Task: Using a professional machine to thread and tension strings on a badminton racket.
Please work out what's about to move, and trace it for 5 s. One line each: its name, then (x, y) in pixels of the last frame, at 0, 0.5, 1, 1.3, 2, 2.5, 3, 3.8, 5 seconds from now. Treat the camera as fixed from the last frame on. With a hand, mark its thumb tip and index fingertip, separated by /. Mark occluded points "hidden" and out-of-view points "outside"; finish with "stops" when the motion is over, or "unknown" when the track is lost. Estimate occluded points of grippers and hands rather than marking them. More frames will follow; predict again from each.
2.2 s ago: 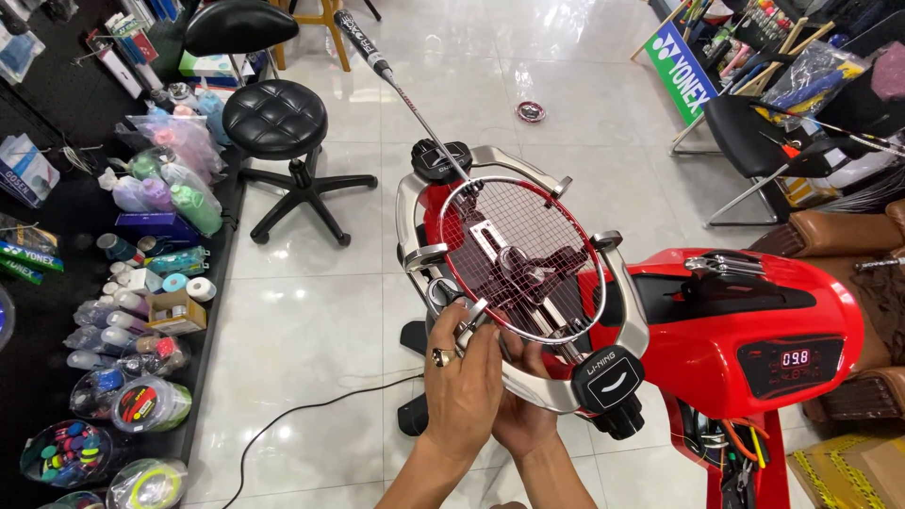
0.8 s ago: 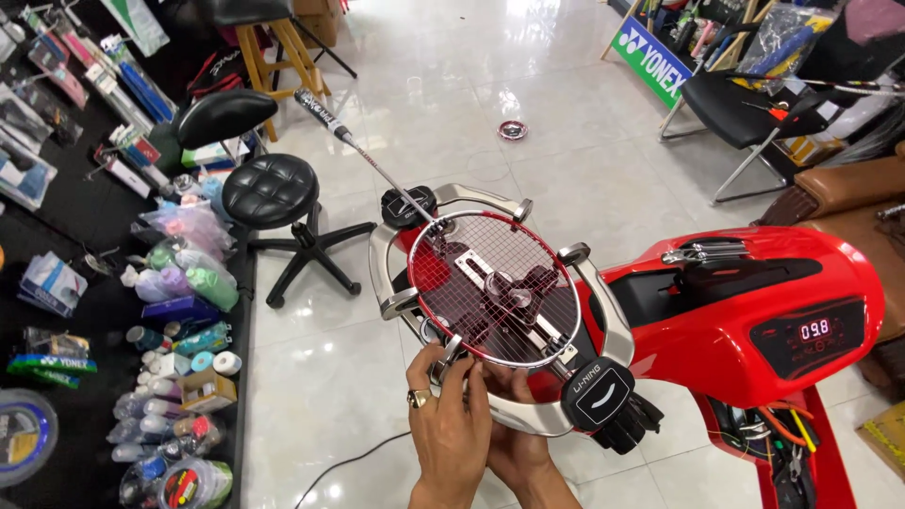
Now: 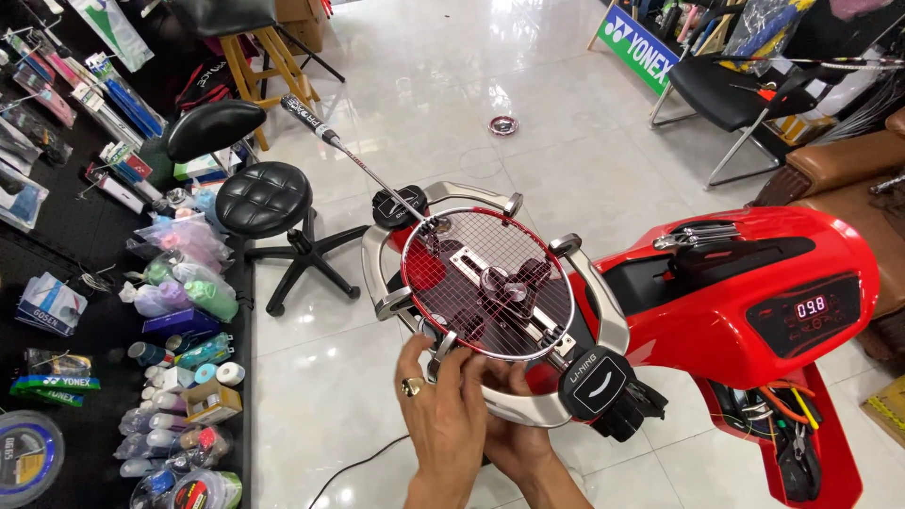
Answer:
thin racket string: (464, 349) (483, 341) (562, 264) (553, 237) (529, 257) (485, 260) (482, 346) (485, 347) (506, 340)
left hand: (473, 362)/(462, 345) (479, 347)/(481, 337) (583, 233)/(588, 229) (586, 190)/(584, 191) (543, 201)/(554, 197) (486, 207)/(494, 200) (472, 353)/(479, 340) (473, 368)/(479, 347) (502, 363)/(511, 332)
right hand: (524, 364)/(475, 355) (530, 358)/(476, 353) (533, 361)/(479, 356) (534, 359)/(482, 361) (534, 361)/(490, 359) (531, 355)/(486, 351) (527, 366)/(493, 358) (524, 376)/(493, 351) (528, 372)/(500, 344)

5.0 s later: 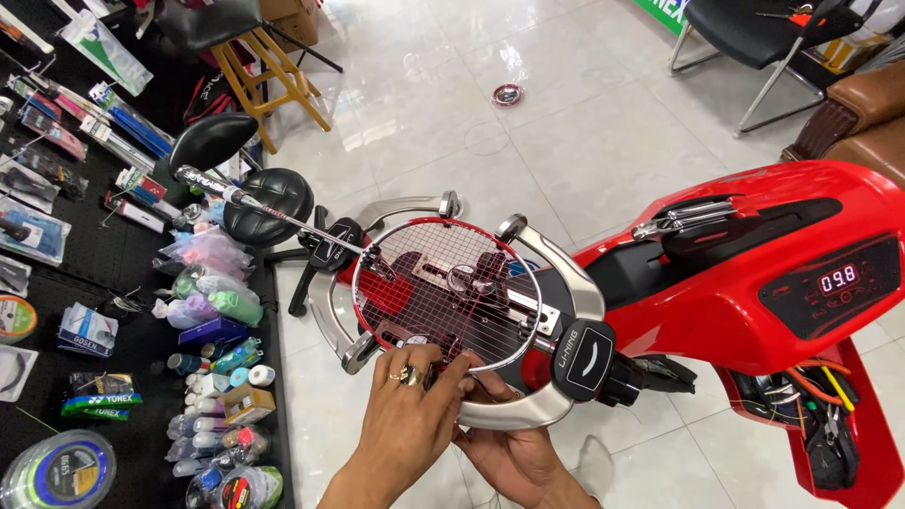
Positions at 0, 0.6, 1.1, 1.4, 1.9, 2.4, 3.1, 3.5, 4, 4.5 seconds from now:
thin racket string: (468, 359) (469, 358) (476, 352) (477, 347) (481, 342) (486, 338) (489, 330) (487, 328) (482, 322) (467, 337)
left hand: (459, 389)/(466, 355) (473, 394)/(468, 356) (482, 386)/(477, 347) (484, 372)/(479, 343) (487, 381)/(478, 343) (487, 379)/(484, 338) (492, 379)/(490, 327) (494, 391)/(491, 325) (493, 391)/(478, 317) (478, 382)/(453, 328)
right hand: (496, 390)/(469, 358) (493, 396)/(470, 355) (500, 390)/(477, 347) (499, 389)/(476, 345) (503, 401)/(478, 342) (510, 393)/(478, 336) (505, 377)/(486, 328) (493, 384)/(487, 326) (475, 395)/(487, 316) (484, 390)/(498, 313)

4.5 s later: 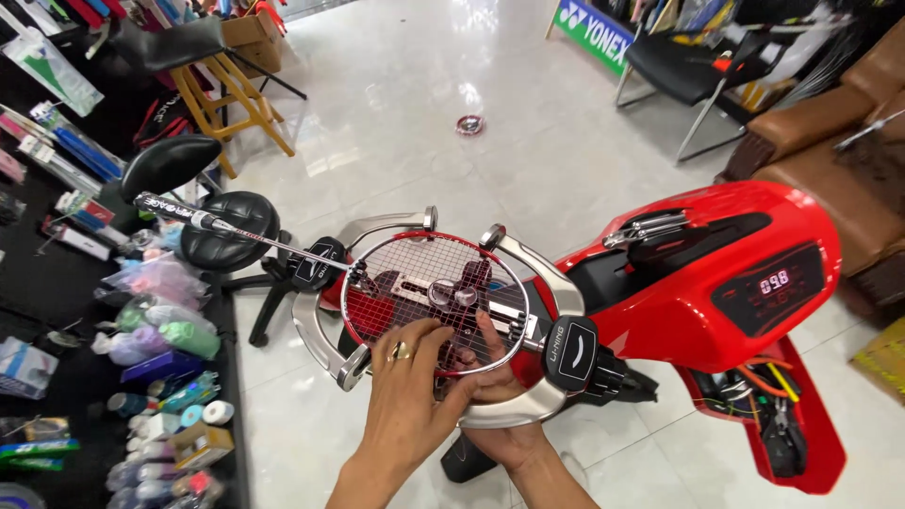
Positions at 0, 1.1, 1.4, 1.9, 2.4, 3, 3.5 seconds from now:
silver and black racket-mounting turntable: (440, 318) (432, 317) (429, 319) (428, 316) (431, 316) (443, 329) (438, 339)
thin racket string: (457, 339) (451, 334) (446, 336) (445, 333) (451, 335) (483, 332) (483, 333)
left hand: (470, 380)/(445, 329) (463, 379)/(436, 333) (459, 376)/(428, 330) (456, 376)/(426, 329) (458, 378)/(433, 333) (488, 357)/(477, 326) (491, 359)/(481, 316)
right hand: (475, 389)/(482, 318) (469, 390)/(473, 313) (470, 393)/(478, 320) (467, 394)/(478, 320) (465, 391)/(479, 317) (480, 347)/(464, 323) (463, 418)/(461, 383)

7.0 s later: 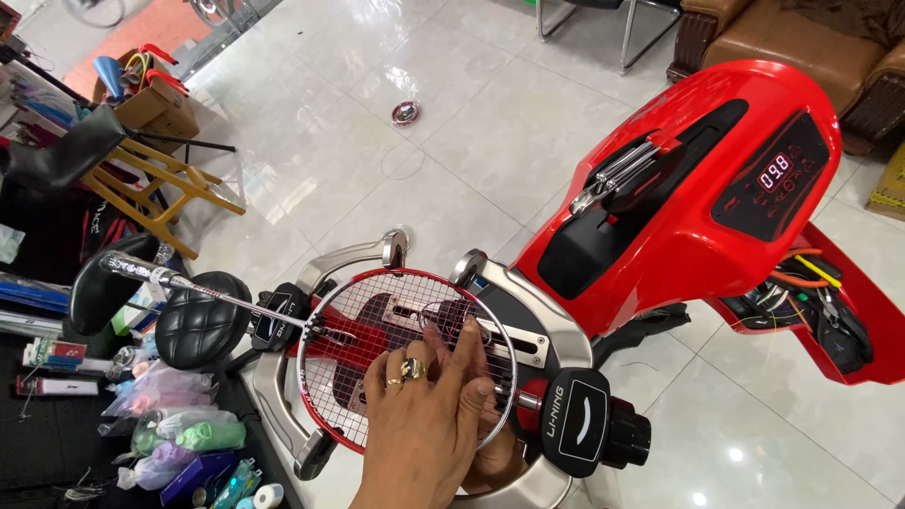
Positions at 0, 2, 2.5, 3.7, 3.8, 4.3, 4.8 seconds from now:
thin racket string: (471, 322) (491, 310) (464, 314) (467, 313) (466, 311) (444, 305) (455, 311)
left hand: (482, 378)/(465, 323) (488, 316)/(493, 304) (464, 315)/(458, 314) (376, 503)/(385, 463) (375, 503)/(385, 466) (422, 373)/(408, 355) (447, 323)/(450, 311)
right hand: (479, 503)/(466, 437) (674, 476)/(646, 468) (471, 334)/(464, 316) (477, 298)/(487, 303) (475, 293)/(485, 299) (459, 300)/(452, 294) (513, 279)/(504, 252)

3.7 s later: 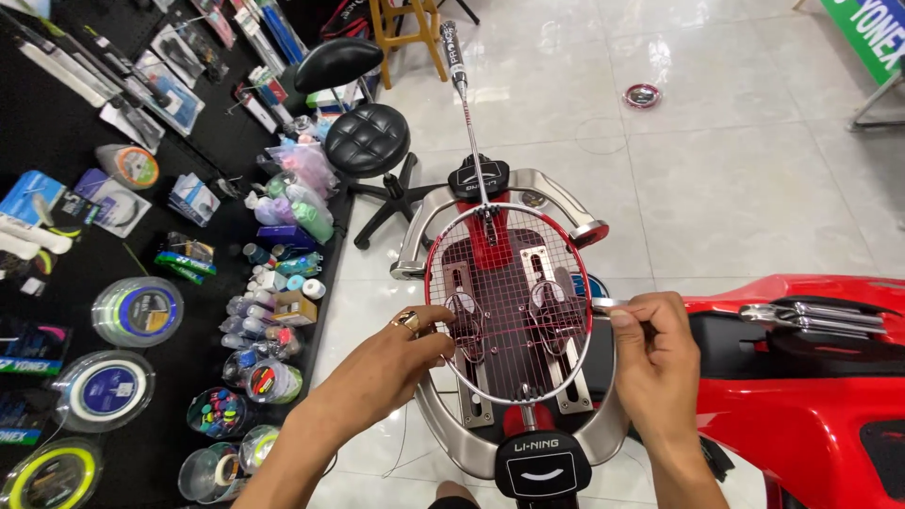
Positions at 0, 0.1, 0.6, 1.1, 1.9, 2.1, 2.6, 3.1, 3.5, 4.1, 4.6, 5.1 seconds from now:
thin racket string: (600, 312) (601, 311) (586, 291) (588, 302) (580, 324) (585, 327) (558, 343) (555, 343) (557, 348) (553, 357) (552, 360) (572, 363)
left hand: (422, 373)/(448, 355) (421, 372)/(447, 356) (529, 323)/(526, 300) (575, 305)/(583, 298) (567, 348)/(583, 314) (577, 352)/(588, 326) (567, 372)/(555, 342) (563, 373)/(556, 350) (557, 376)/(552, 351) (546, 385)/(547, 362) (539, 383)/(543, 363) (564, 365)/(560, 362)
right hand: (617, 309)/(620, 319) (620, 305)/(622, 316) (599, 297)/(599, 288) (653, 320)/(664, 293) (603, 339)/(587, 329) (590, 344)/(576, 338) (619, 346)/(597, 333) (610, 344)/(597, 334) (584, 348)/(574, 339) (585, 363)/(576, 356) (585, 376)/(579, 363) (588, 393)/(571, 383)

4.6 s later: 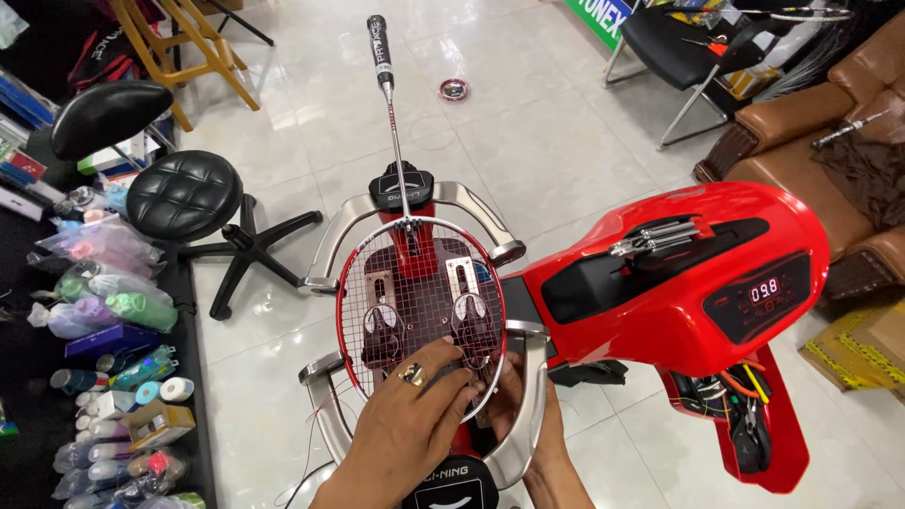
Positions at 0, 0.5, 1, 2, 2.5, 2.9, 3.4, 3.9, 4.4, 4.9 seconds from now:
red and white badminton racket: (420, 318) (416, 320) (417, 319) (424, 340) (416, 332) (413, 330) stops
silver and black racket-mounting turntable: (424, 341) (419, 342) (413, 343) (425, 346) (417, 335) (415, 330) stops
thin racket string: (474, 363) (491, 357) (502, 372) (389, 416) (362, 389) (355, 378) (351, 379) (351, 384) (350, 392) (360, 406)
left hand: (471, 393)/(467, 373) (485, 365)/(482, 363) (482, 372)/(482, 368) (385, 465)/(379, 426) (337, 437)/(341, 398) (319, 426)/(329, 388) (316, 421)/(327, 385) (321, 423)/(331, 387) (325, 430)/(332, 392) (347, 433)/(311, 438)
right hand: (506, 363)/(496, 353) (513, 377)/(496, 375) (516, 434)/(519, 444) (390, 412)/(387, 408) (362, 390)/(369, 375) (354, 381)/(358, 369) (353, 381)/(355, 368) (350, 387)/(355, 373) (349, 395)/(353, 381) (357, 405)/(358, 388)

